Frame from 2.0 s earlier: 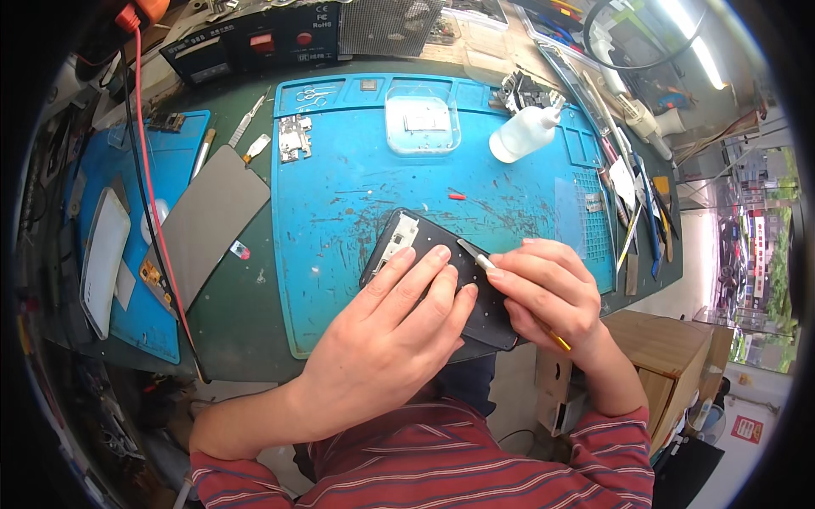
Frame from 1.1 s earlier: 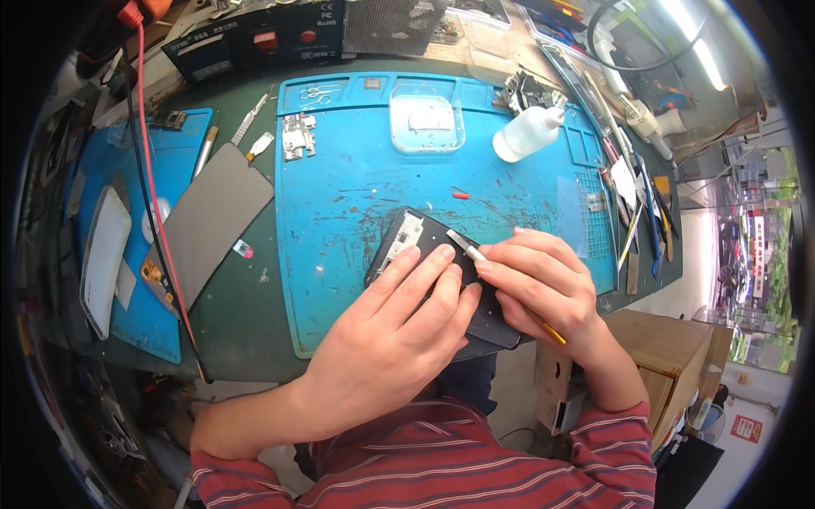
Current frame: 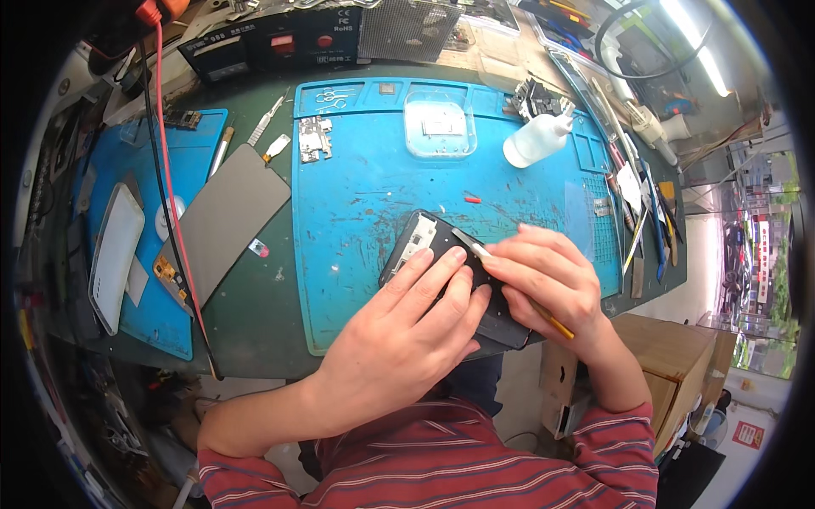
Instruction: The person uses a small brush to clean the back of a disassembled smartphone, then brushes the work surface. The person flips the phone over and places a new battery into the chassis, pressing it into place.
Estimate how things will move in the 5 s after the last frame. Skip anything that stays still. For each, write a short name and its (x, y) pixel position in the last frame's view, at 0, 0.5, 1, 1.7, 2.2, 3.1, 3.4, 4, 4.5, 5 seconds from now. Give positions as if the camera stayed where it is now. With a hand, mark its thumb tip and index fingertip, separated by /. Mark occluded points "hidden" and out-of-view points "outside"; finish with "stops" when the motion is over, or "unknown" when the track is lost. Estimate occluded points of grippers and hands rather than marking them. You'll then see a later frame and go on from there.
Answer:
yellow-handled scraper tool: (517, 286) (525, 291) (497, 271) (499, 269) (500, 270) (504, 270) (500, 255) (505, 237) (505, 240) (469, 185)
right hand: (503, 284)/(488, 259) (508, 290)/(495, 264) (483, 271)/(466, 241) (483, 272)/(467, 243) (487, 273)/(473, 248) (487, 269)/(473, 245) (484, 258)/(462, 233) (488, 244)/(461, 226) (480, 237)/(455, 223) (442, 220)/(440, 200)

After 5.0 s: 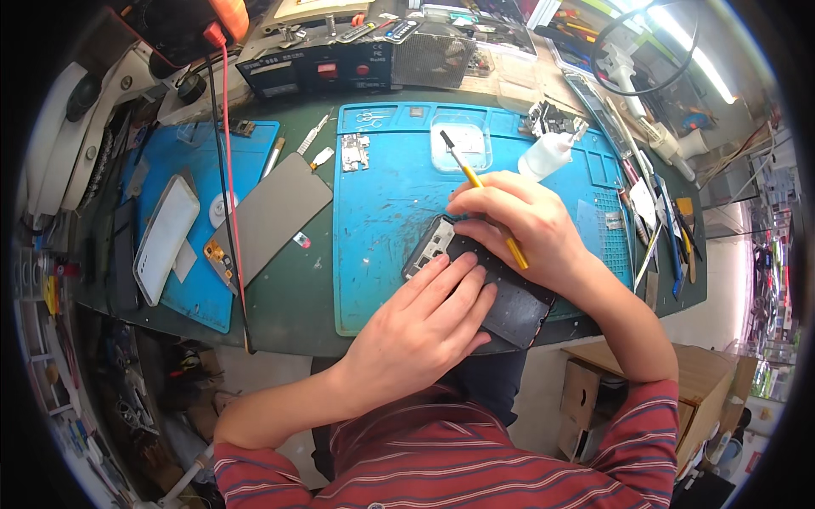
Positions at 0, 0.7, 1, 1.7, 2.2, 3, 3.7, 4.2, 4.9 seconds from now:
black smartphone chassis: (479, 281) (481, 281) (483, 282) (486, 304) (445, 318) stops
yellow-handled scraper tool: (485, 197) (446, 195) (470, 187) (652, 293) (558, 300) (550, 328) (534, 343) (543, 333) (542, 331)
left hand: (472, 338)/(488, 292) (474, 333)/(488, 289) (471, 333)/(490, 289) (481, 339)/(537, 318) (411, 373)/(470, 363) (448, 395)/(455, 313) (445, 388)/(456, 314) (446, 382)/(460, 313) (442, 371)/(461, 312)
right hand: (461, 227)/(459, 209) (449, 226)/(442, 212) (448, 210)/(448, 199) (644, 311)/(628, 271) (538, 307)/(539, 271) (540, 321)/(537, 308) (524, 332)/(526, 312) (529, 325)/(526, 308) (527, 323)/(525, 306)

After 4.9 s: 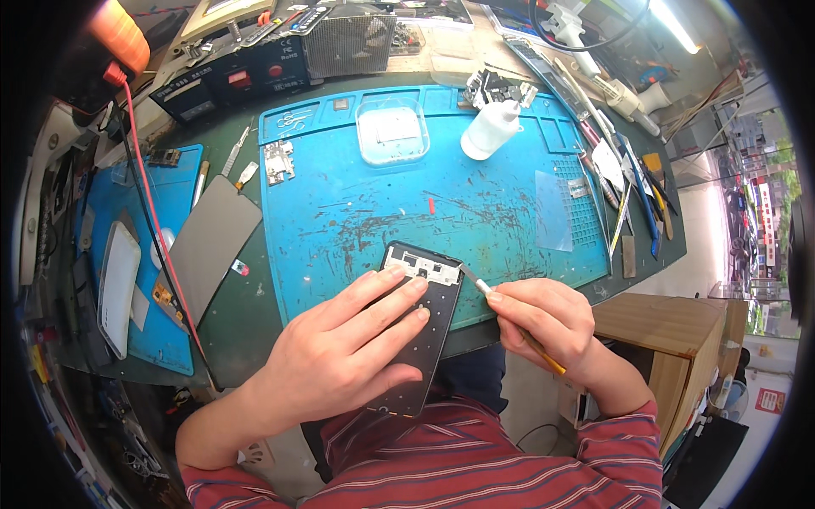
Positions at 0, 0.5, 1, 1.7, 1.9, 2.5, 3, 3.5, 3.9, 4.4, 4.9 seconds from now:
black smartphone chassis: (407, 328) (406, 328) (404, 328) (402, 327) (400, 327) (400, 328) (400, 329) (397, 327) (395, 326) stops
yellow-handled scraper tool: (514, 319) (517, 314) (516, 315) (507, 315) (509, 315) (506, 317) (509, 313) (498, 317) (494, 315) stops
right hand: (498, 312)/(492, 297) (502, 303)/(496, 292) (502, 303)/(494, 292) (490, 303)/(484, 290) (492, 304)/(488, 292) (489, 308)/(486, 294) (488, 309)/(485, 290) (486, 318)/(475, 295) (484, 316)/(473, 292) (475, 316)/(470, 288) (470, 309)/(475, 284)

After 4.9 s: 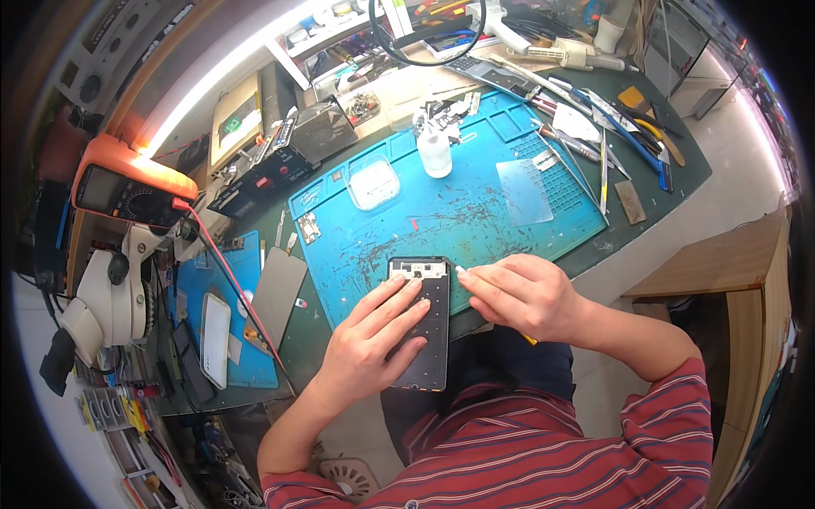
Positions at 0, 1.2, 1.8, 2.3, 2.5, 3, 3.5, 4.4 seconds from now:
yellow-handled scraper tool: (494, 302) (493, 301) (498, 296) (501, 298) (501, 298) (493, 295) (494, 288) (489, 282)

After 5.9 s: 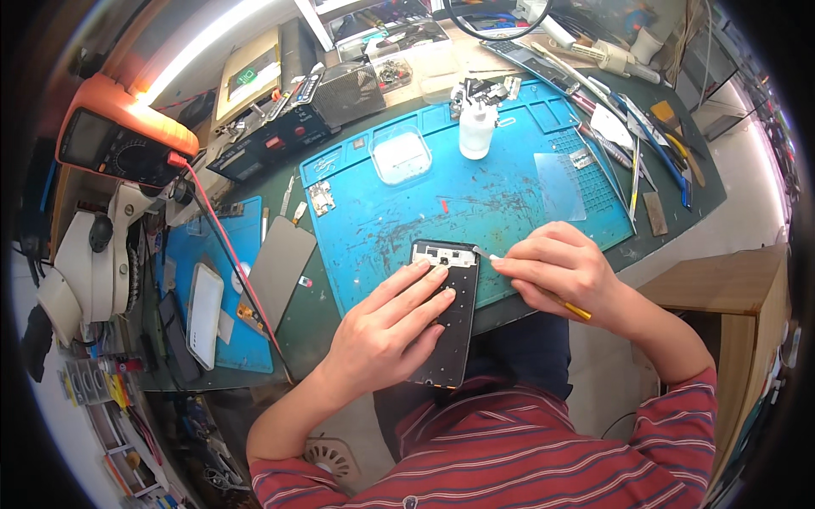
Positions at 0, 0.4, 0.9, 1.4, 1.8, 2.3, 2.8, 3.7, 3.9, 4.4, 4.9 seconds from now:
black smartphone chassis: hidden (437, 313) (439, 312) (439, 312) (438, 311) (431, 289) (429, 292) (429, 292) (429, 292) (434, 285) (439, 283)
yellow-handled scraper tool: (534, 282) (537, 244) (490, 236) (650, 258) (689, 296) (579, 310) (531, 341) (603, 270) (594, 273) (550, 312) (546, 320)
right hand: (513, 279)/(495, 263) (503, 271)/(496, 230) (485, 251)/(477, 235) (635, 244)/(630, 225) (690, 285)/(681, 264) (572, 325)/(568, 302) (535, 358)/(529, 327) (615, 293)/(598, 246) (582, 281)/(581, 254) (527, 309)/(527, 286) (530, 313)/(527, 295)

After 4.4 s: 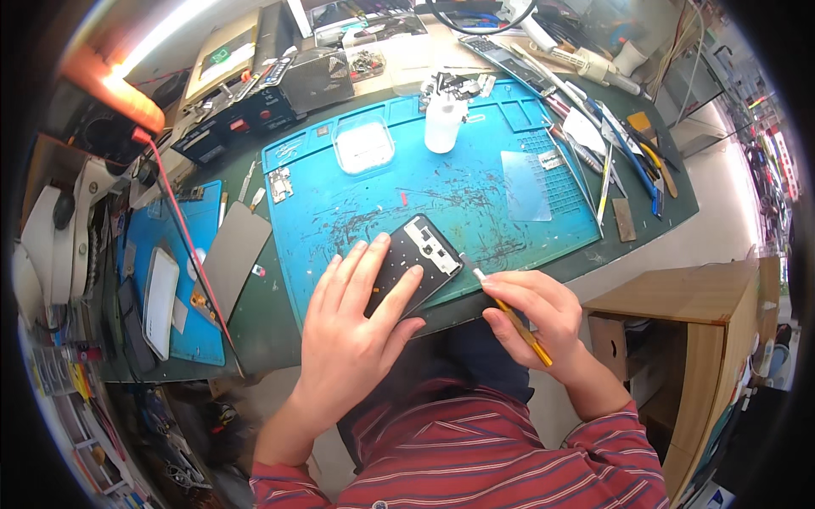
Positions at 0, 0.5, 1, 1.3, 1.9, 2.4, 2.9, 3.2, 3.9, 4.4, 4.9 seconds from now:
yellow-handled scraper tool: (509, 313) (506, 322) (499, 325) (511, 325) (498, 331) (494, 325) (496, 319) (492, 315) (485, 305) (493, 308) (493, 308)
right hand: (486, 309)/(487, 285) (488, 314)/(486, 295) (482, 313)/(479, 292) (493, 318)/(491, 297) (484, 322)/(483, 300) (476, 316)/(477, 293) (479, 311)/(476, 287) (476, 307)/(472, 284) (473, 296)/(467, 273) stops

